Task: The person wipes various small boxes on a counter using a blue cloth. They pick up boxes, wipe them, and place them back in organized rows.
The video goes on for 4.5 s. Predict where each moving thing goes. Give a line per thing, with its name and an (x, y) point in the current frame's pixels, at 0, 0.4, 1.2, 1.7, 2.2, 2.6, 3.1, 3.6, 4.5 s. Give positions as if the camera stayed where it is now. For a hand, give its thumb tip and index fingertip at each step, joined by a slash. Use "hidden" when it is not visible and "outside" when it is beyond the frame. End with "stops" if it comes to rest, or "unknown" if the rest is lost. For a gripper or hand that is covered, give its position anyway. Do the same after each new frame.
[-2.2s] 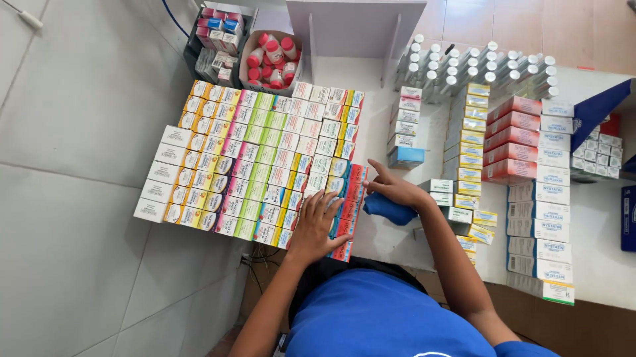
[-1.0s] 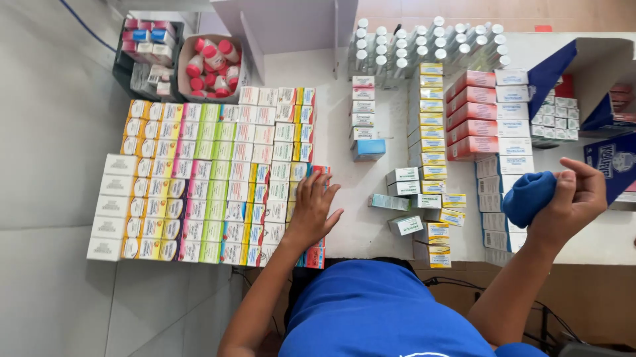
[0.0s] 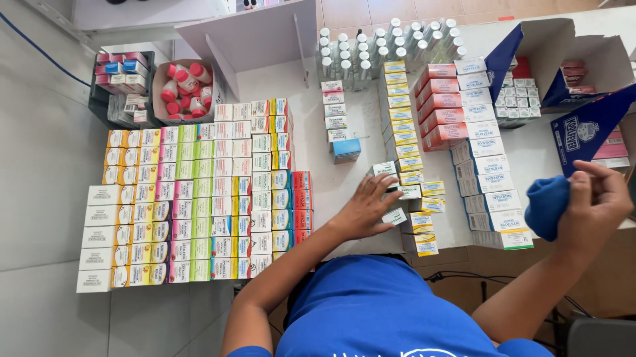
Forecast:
blue cloth: (547, 205) (516, 210) (459, 188) (427, 177) (419, 182) (411, 183) (382, 199) (344, 213) (330, 240)
blue and orange medicine box: (346, 150) (346, 150) (346, 150) (351, 148) (359, 169) (337, 160) (244, 189) (213, 197) (139, 215)
left hand: (392, 223)/(400, 191) (376, 205)/(376, 172) (345, 188)/(337, 157) (353, 185)/(353, 156) (351, 174)/(356, 156) (334, 163)/(316, 139) (222, 176)/(219, 168) (239, 205)/(202, 186) (172, 224)/(147, 204)
right hand: (583, 177)/(584, 163) (539, 182)/(538, 168) (463, 156)/(462, 146) (422, 147)/(421, 140) (412, 153)/(411, 144) (401, 155)/(398, 148) (369, 172)/(367, 165) (329, 191)/(326, 183) (317, 213)/(317, 204)

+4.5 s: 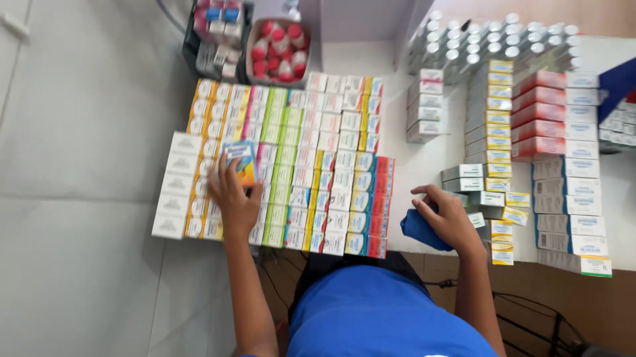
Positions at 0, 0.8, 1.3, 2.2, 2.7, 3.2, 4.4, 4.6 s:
blue cloth: (423, 229) (518, 190) (536, 177) (519, 190) (483, 185) (510, 185) (473, 196) (473, 201)
bunch of three white and light blue boxes: (425, 116) (425, 116) (418, 114) (366, 162) (312, 171) (304, 173) stops
white and pink medicine box: (430, 75) (430, 75) (430, 75) (430, 75) (430, 75) (430, 75) (360, 197) (352, 197)
white and pink medicine box: (430, 87) (430, 87) (430, 87) (430, 87) (430, 87) (430, 87) (344, 191) (336, 189)
left hand: (259, 181)/(240, 155) (420, 144)/(440, 97) (412, 139)/(430, 95) (389, 182)/(349, 145) (339, 195)/(285, 176) (412, 142)/(400, 85) (361, 215)/(333, 196) (360, 210)/(326, 194)
right hand: (415, 199)/(413, 190) (519, 164)/(511, 153) (535, 150)/(528, 140) (516, 162)/(508, 155) (475, 156)/(470, 151) (505, 157)/(497, 150) (465, 168)/(457, 161) (468, 170)/(460, 164)

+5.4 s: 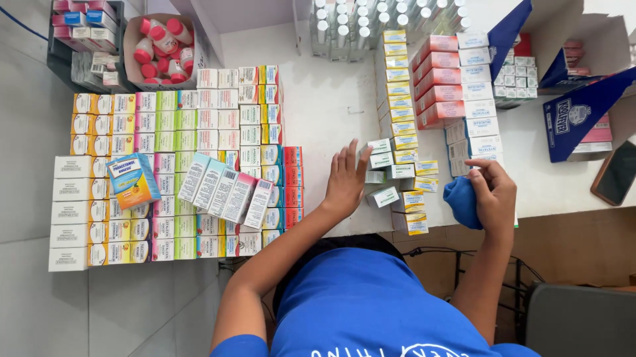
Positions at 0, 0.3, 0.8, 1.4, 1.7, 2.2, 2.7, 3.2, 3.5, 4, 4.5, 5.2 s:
blue cloth: (462, 201) (467, 203) (455, 202) (452, 204) (449, 207) (447, 208) (444, 208) (445, 211) (446, 212) (445, 215) (447, 210) (443, 205)
white and mint green box: (374, 178) (369, 177) (349, 176) (371, 179) (386, 168) (385, 179) stops
white and mint green box: (401, 172) (401, 172) (401, 172) (401, 172) (401, 172) (401, 172) (401, 172) (409, 169) (409, 167) (408, 170) (407, 160) (380, 154)
left hand: (357, 183)/(367, 147) (351, 185)/(354, 163) (348, 184)/(352, 155) (365, 186)/(370, 169) (377, 179)/(386, 161) (376, 193)/(378, 177) (398, 183)/(395, 151) (400, 170)/(405, 158) (400, 170)/(400, 154) (398, 169)/(397, 152) (405, 175)/(407, 141) (392, 189)/(382, 168)
right hand: (473, 171)/(467, 161) (478, 173)/(470, 164) (465, 170)/(457, 163) (460, 173)/(453, 165) (458, 177)/(452, 170) (456, 177)/(449, 172) (451, 178)/(445, 173) (452, 181)/(446, 175) (453, 182)/(447, 176) (452, 185)/(446, 179) (453, 182)/(447, 175) (450, 176)/(443, 169)

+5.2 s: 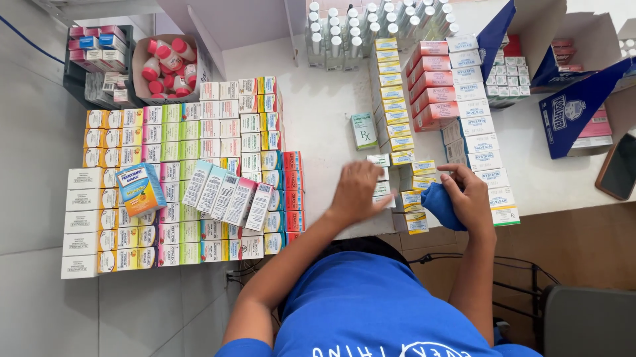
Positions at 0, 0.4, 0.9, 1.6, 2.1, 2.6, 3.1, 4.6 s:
blue cloth: (440, 205) (442, 211) (440, 208) (374, 254) (362, 230) (263, 170) (281, 154) (308, 192)
white and mint green box: (382, 187) (382, 187) (382, 187) (379, 195) (364, 170) (212, 134) (218, 144) (209, 157)
white and mint green box: (384, 201) (384, 201) (384, 201) (383, 208) (374, 181) (233, 131) (236, 142) (224, 156)
white and mint green box: (378, 161) (378, 161) (378, 161) (378, 167) (357, 137) (188, 124) (194, 141) (179, 158)
white and mint green box: (363, 130) (363, 132) (378, 144) (382, 152) (353, 120) (152, 124) (169, 143) (161, 160)
left hand: (390, 193)/(378, 173) (366, 138)/(355, 100) (385, 150)/(378, 138) (396, 148)/(377, 152) (372, 128)/(346, 122) (183, 107)/(173, 102) (200, 153)/(178, 131) (235, 211)/(203, 191)
right hand: (444, 176)/(438, 170) (445, 181)/(439, 173) (444, 178)/(438, 171) (363, 221)/(371, 233) (357, 192)/(357, 209) (243, 144)/(259, 130) (262, 145)/(260, 131) (309, 189)/(310, 179)

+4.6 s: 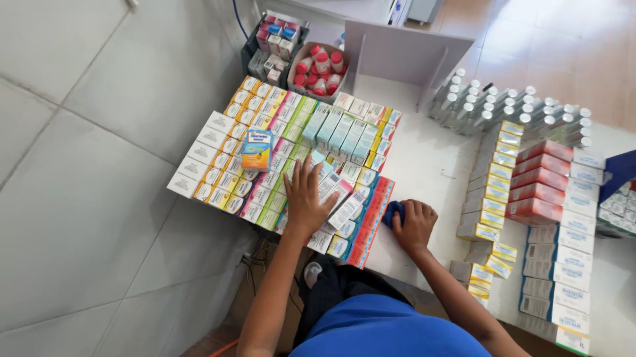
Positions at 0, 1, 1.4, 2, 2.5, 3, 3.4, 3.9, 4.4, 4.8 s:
blue cloth: (394, 213) (396, 213) (394, 215) (395, 214) (394, 212) (391, 213) (405, 227) (410, 214) stops
white and pink medicine box: (348, 209) (348, 209) (348, 209) (359, 200) (367, 213) (345, 212) (328, 202) (314, 187) (322, 174) (313, 173)
left hand: (339, 193)/(322, 162) (366, 208)/(337, 163) (359, 207)/(348, 170) (354, 221)/(363, 188) (374, 221)/(371, 197) (353, 218)/(344, 194) (335, 208)/(322, 184) (320, 191)/(305, 170) (325, 175)/(312, 157) (316, 175)/(303, 162)

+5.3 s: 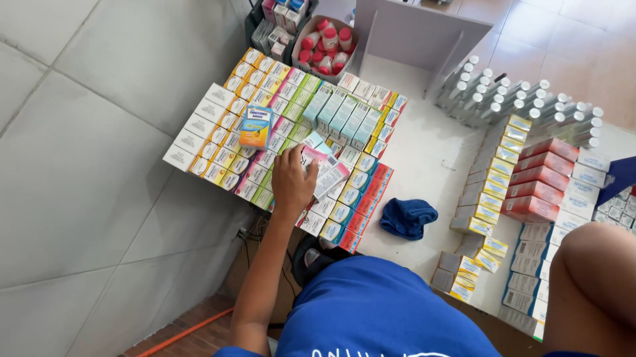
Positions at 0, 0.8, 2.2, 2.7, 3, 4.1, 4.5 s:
pair of red and blue boxes: (379, 180) (379, 180) (380, 186) (381, 186) (401, 176) (406, 74) (403, 78)
left hand: (315, 162)/(304, 146) (318, 170)/(316, 155) (292, 187)/(297, 178) (293, 188)/(297, 179) (281, 182)/(286, 174) stops

